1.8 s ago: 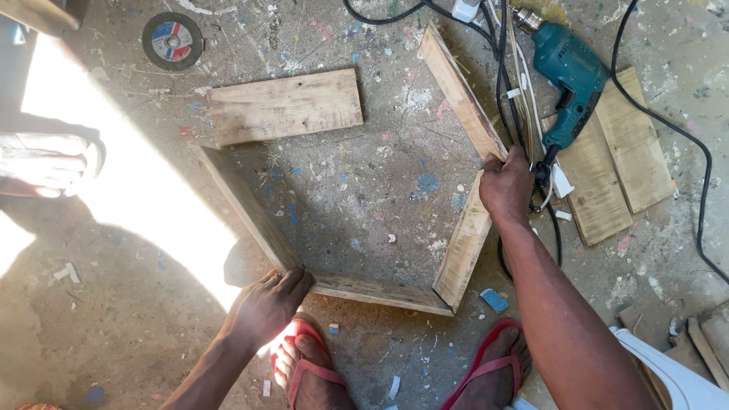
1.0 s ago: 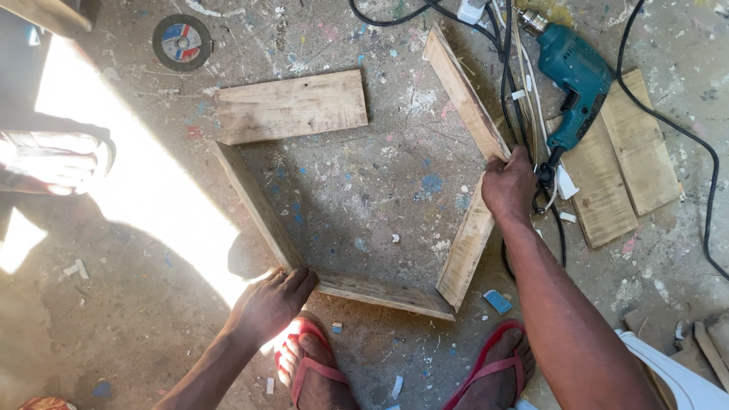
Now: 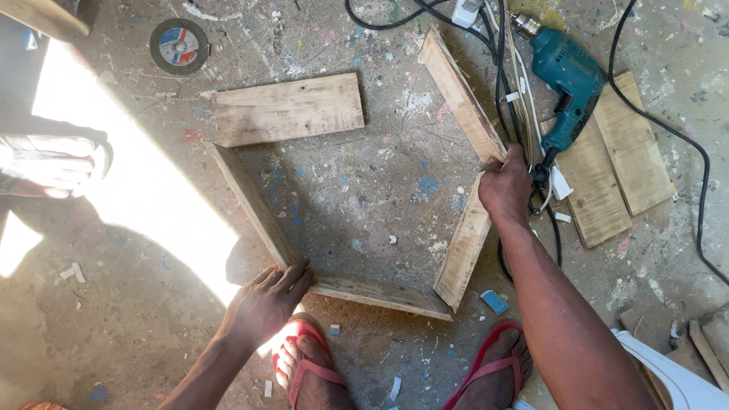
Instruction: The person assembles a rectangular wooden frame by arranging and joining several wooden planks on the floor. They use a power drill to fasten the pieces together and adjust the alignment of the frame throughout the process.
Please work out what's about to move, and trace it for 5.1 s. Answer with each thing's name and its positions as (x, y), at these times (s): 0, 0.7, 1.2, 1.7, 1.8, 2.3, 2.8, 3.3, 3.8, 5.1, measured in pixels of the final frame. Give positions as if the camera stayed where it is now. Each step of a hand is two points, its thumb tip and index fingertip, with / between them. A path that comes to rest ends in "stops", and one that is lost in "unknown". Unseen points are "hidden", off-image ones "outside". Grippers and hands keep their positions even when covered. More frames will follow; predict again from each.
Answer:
wide pale wooden plank: (289, 110) (289, 110) (289, 110) (289, 112) (288, 107) outside (244, 45) (250, 68) (249, 67) (253, 71)
left hand: (296, 294)/(307, 271) (302, 289)/(286, 250) (298, 76)/(290, 83) (314, 152)/(316, 78) (311, 141)/(317, 73) (248, 9)/outside (250, 52)/(256, 31) (236, 103)/(240, 83) (237, 105)/(234, 82) (238, 117)/(236, 95)

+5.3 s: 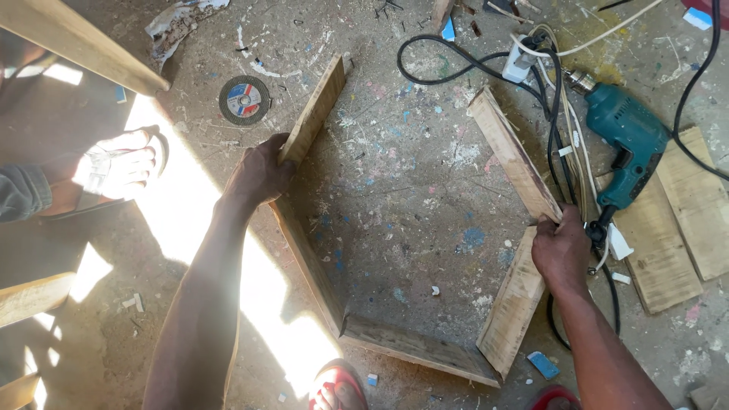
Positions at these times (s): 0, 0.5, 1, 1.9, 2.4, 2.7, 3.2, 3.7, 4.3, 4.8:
mitred wooden plank with rough edge: (515, 156) (510, 157) (509, 156) (511, 156) (508, 156) (508, 157) (501, 161) (501, 161) stops
left hand: (286, 163)/(289, 140) (284, 173)/(290, 151) (284, 174)/(289, 153) (280, 171)/(285, 154) (277, 174)/(285, 153) (280, 174)/(287, 153) (283, 172)/(291, 153) (283, 173)/(290, 154) (291, 174)/(284, 148) (284, 179)/(290, 159)
right hand: (545, 218)/(550, 209) (541, 216)/(547, 206) (539, 217)/(545, 209) (535, 218)/(539, 207) (534, 219)/(537, 209) (536, 219)/(537, 211) (535, 220)/(535, 208) (532, 217)/(537, 209) (530, 211)/(558, 189) (538, 206)/(546, 193)

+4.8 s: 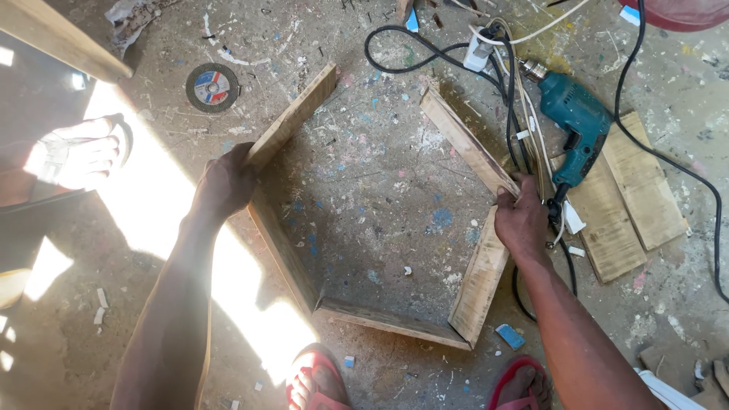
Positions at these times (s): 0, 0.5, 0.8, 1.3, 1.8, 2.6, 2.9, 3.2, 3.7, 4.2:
wide pale wooden plank: (289, 123) (289, 126) (288, 129) (295, 127) (289, 123) (283, 114) (291, 107) stops
mitred wooden plank with rough edge: (470, 142) (466, 140) (465, 140) (473, 142) (467, 138) (460, 133) (463, 130) (460, 132) stops
left hand: (252, 172)/(257, 151) (254, 171)/(258, 152) (256, 166)/(249, 152) (265, 180)/(242, 162) (251, 173)/(242, 162) (259, 187)/(219, 166) (386, 328)/(391, 300) (398, 327)/(410, 309) stops
right hand: (505, 189)/(511, 177) (502, 188)/(511, 179) (497, 188)/(510, 175) (507, 187)/(515, 179) (504, 183)/(510, 177) (492, 181)/(501, 179) (494, 184)/(502, 182) stops

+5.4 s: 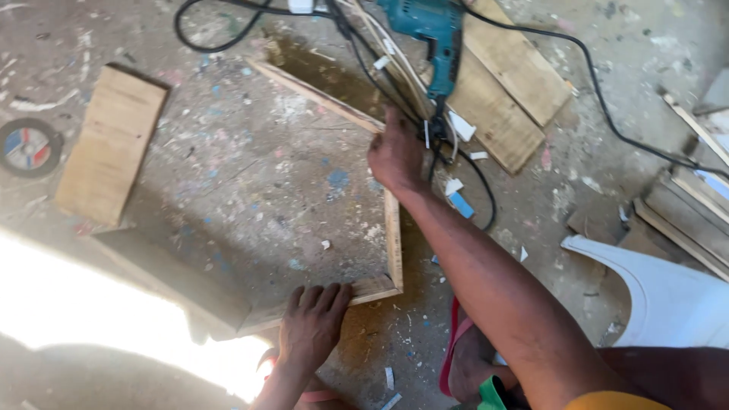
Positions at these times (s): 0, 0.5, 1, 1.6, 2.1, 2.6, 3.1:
right hand: (382, 140)/(388, 105) (390, 140)/(392, 100) (389, 135)/(391, 97) (388, 135)/(386, 100) (391, 134)/(396, 100) (389, 135)/(403, 106) (386, 141)/(400, 113)

